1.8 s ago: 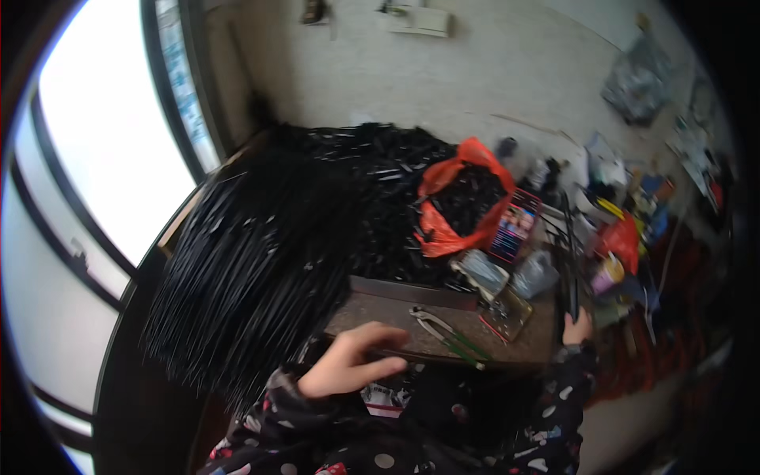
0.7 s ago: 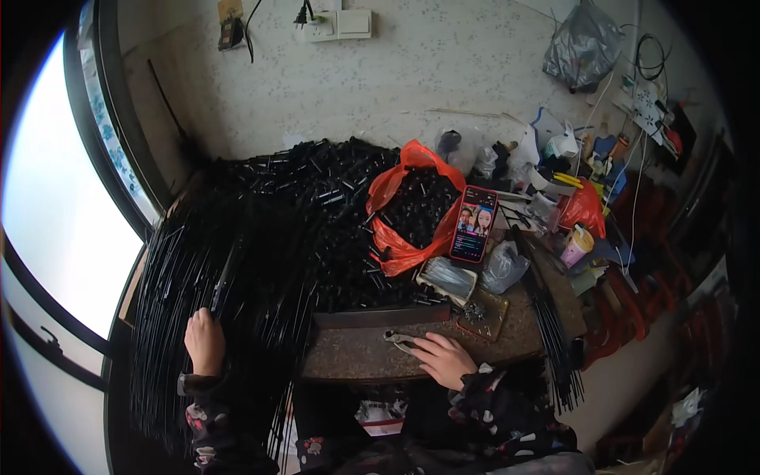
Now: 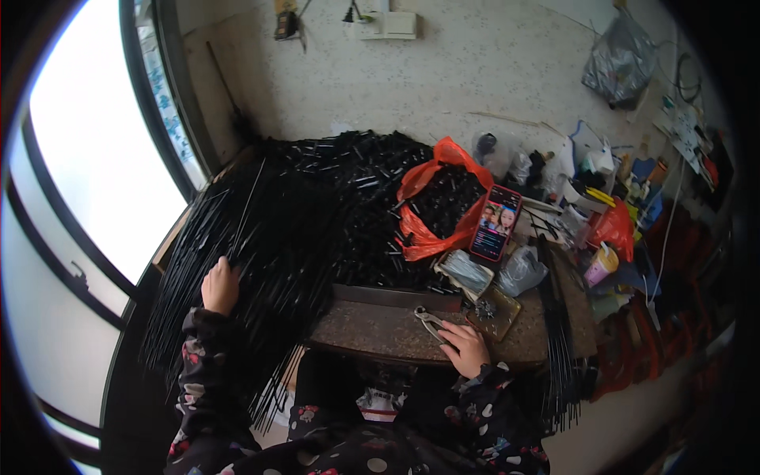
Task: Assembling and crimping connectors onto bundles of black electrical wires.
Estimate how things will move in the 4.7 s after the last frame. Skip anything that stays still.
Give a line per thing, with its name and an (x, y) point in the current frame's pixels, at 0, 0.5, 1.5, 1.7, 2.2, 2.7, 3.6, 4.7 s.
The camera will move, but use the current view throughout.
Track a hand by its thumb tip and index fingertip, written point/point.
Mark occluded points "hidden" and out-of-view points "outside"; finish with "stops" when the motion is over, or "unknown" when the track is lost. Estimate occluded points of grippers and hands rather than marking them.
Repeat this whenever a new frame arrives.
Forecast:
bundle of thin black ribs: (234, 249) (282, 146) (453, 282) (447, 292) (415, 298) (387, 287) (510, 283) (409, 336)
left hand: (239, 267)/(226, 270) (290, 139)/(297, 156) (351, 304)/(335, 304) (283, 288)/(278, 259) (281, 252)/(274, 226) (377, 280)/(395, 278) (338, 271)/(352, 275) (399, 386)/(411, 381)
right hand: (445, 347)/(442, 332) (449, 347)/(448, 332) (448, 339)/(441, 331) (442, 349)/(432, 337) (420, 340)/(410, 338) (397, 352)/(390, 348) (496, 312)/(484, 305) (424, 301)/(392, 313)

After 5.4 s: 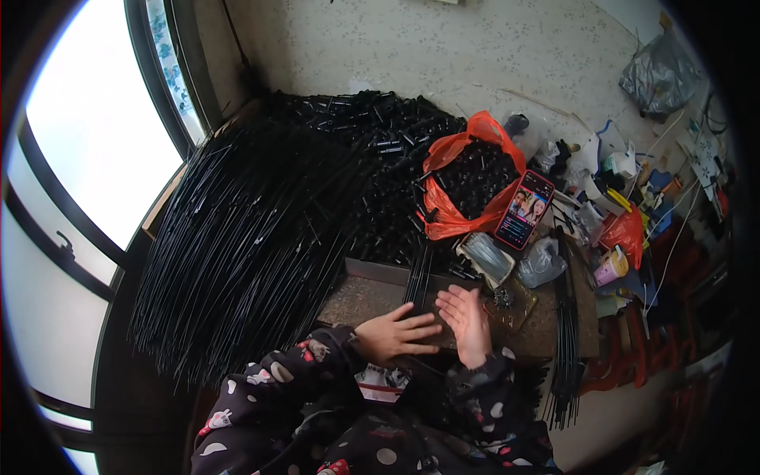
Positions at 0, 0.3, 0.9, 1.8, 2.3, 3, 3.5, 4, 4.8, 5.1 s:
bundle of thin black ribs: (413, 303) (406, 300) (407, 303) (421, 290) (412, 300) (404, 311) (397, 304) (397, 310) (398, 312) (395, 317)
thin silver wire: hidden hidden hidden hidden (455, 322) (439, 340) (438, 335) (433, 338) (430, 336) (426, 331)
left hand: (401, 359)/(432, 340) (409, 359)/(430, 348) (406, 358)/(425, 345) (427, 341)/(444, 328) (438, 330)/(449, 319) (439, 357)/(447, 339) (436, 359)/(444, 333) (432, 368)/(444, 338) (440, 360)/(443, 336) (442, 356)/(442, 335)
right hand: (479, 292)/(447, 294) (451, 256)/(449, 242) (405, 360)/(402, 341) (483, 264)/(484, 261) (468, 337)/(460, 320) (463, 350)/(449, 335) (456, 345)/(445, 335) (451, 345)/(440, 336) (453, 345)/(438, 334) (444, 338)/(431, 327)

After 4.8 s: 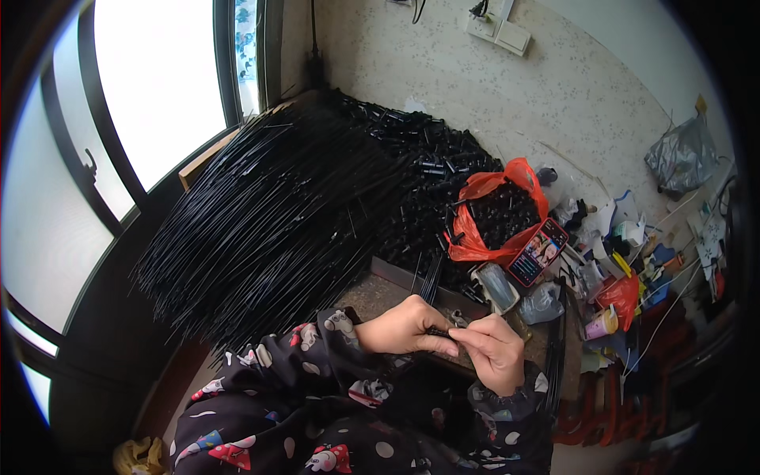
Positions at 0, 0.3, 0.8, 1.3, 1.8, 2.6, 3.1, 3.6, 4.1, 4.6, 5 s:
bundle of thin black ribs: (422, 309) (420, 311) (421, 311) (419, 312) (411, 321) (402, 326) (401, 333) stops
thin silver wire: (449, 334) (448, 327) (448, 328) (453, 333) (415, 354) (368, 392) (348, 406) (368, 393) (372, 396) (389, 392) (382, 399)
left hand: (451, 357)/(455, 338) (454, 354)/(455, 337) (452, 349)/(457, 331) (453, 355)/(455, 341) (408, 355)/(428, 311) (384, 354)/(411, 330) (388, 359)/(412, 331) (389, 363)/(413, 331) (391, 369)/(416, 331) (385, 359)/(415, 333) (387, 369)/(415, 337)
right hand: (466, 346)/(458, 331) (460, 337)/(454, 323) (466, 335)/(458, 327) (460, 337)/(456, 323) (448, 357)/(440, 348) (493, 292)/(494, 289) (448, 292)/(443, 286) (444, 290)/(439, 285) (459, 298)/(457, 292) (490, 287)/(493, 285) (487, 288)/(486, 285)

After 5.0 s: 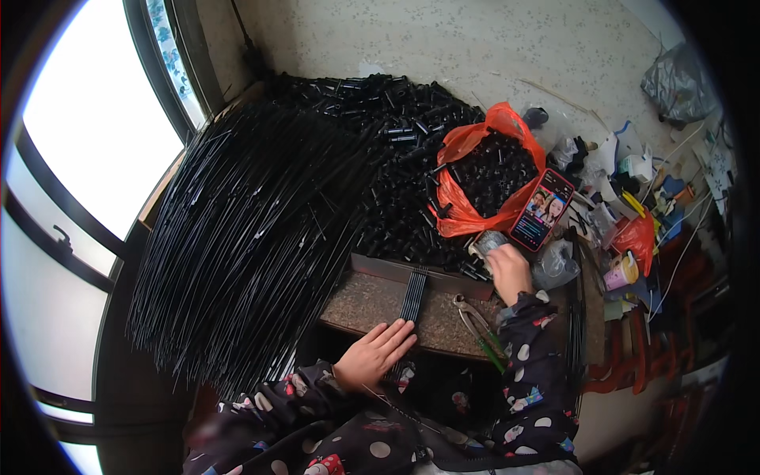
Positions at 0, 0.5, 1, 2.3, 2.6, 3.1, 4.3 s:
bundle of thin black ribs: (404, 332) (405, 334) (405, 332) (474, 437) (369, 303) (522, 358) (421, 384)
thin silver wire: (429, 272) (426, 272) (429, 273) hidden hidden hidden (421, 339)
left hand: (393, 372)/(416, 335) (391, 374)/(415, 335) (393, 379)/(415, 336) (418, 397)/(440, 380) (396, 298)/(404, 316) (458, 426)/(476, 382) (433, 183)/(428, 168)
right hand: (491, 262)/(489, 259) (451, 277)/(443, 274) (462, 275)/(460, 271) outside (397, 384)/(382, 371) (545, 331)/(524, 313) (436, 343)/(426, 342)

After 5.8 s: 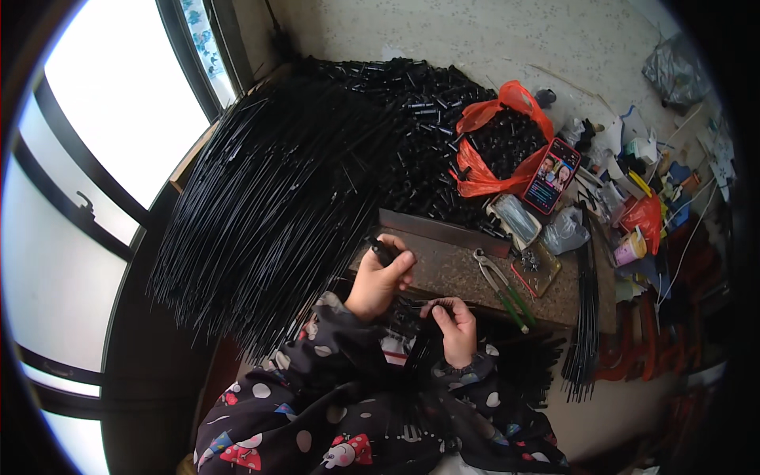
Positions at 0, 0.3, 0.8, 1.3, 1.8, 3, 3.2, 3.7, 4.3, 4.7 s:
long black plastic connector: (381, 252) (389, 291) (388, 290) (386, 297) (384, 293) (420, 276) (435, 274) (427, 275) (418, 284) (438, 298)
left hand: (411, 259)/(410, 256) (411, 306)/(420, 294) (416, 306)/(422, 291) (415, 313)/(419, 297) (405, 313)/(409, 304) (431, 276)/(449, 265) (432, 277)/(448, 262) (424, 287)/(434, 271) (425, 295)/(424, 283) (426, 335)/(437, 301)
right hand: (435, 307)/(433, 303) (436, 304)/(437, 300) (432, 308)/(436, 301) (427, 309)/(428, 306) (423, 317)/(408, 310) (426, 314)/(422, 312) (429, 314)/(424, 314) (425, 314)/(422, 316) (422, 316)/(416, 313) (435, 322)/(427, 310)

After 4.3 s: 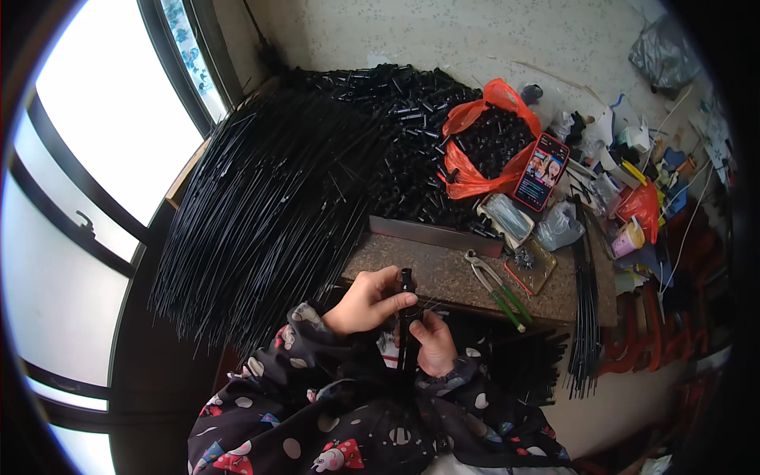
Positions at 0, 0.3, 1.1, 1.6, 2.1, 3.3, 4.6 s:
bundle of thin black ribs: (407, 350) (415, 355) (414, 359) (418, 362) (418, 361) (415, 324) (411, 307)
long black plastic connector: (407, 289) (427, 302) (443, 302) (437, 344) (453, 305) (439, 285) (416, 274)
left hand: (414, 299)/(413, 287) (416, 339)/(426, 305) (420, 324)/(418, 322) (401, 355)/(403, 345) (436, 330)/(428, 321) (436, 315)/(432, 290) (425, 307)/(434, 295)
right hand: (414, 320)/(409, 317) (427, 326)/(419, 314) (438, 330)/(427, 317) (421, 357)/(410, 345) (444, 329)/(437, 317) (433, 313)/(440, 300) (428, 307)/(436, 302)

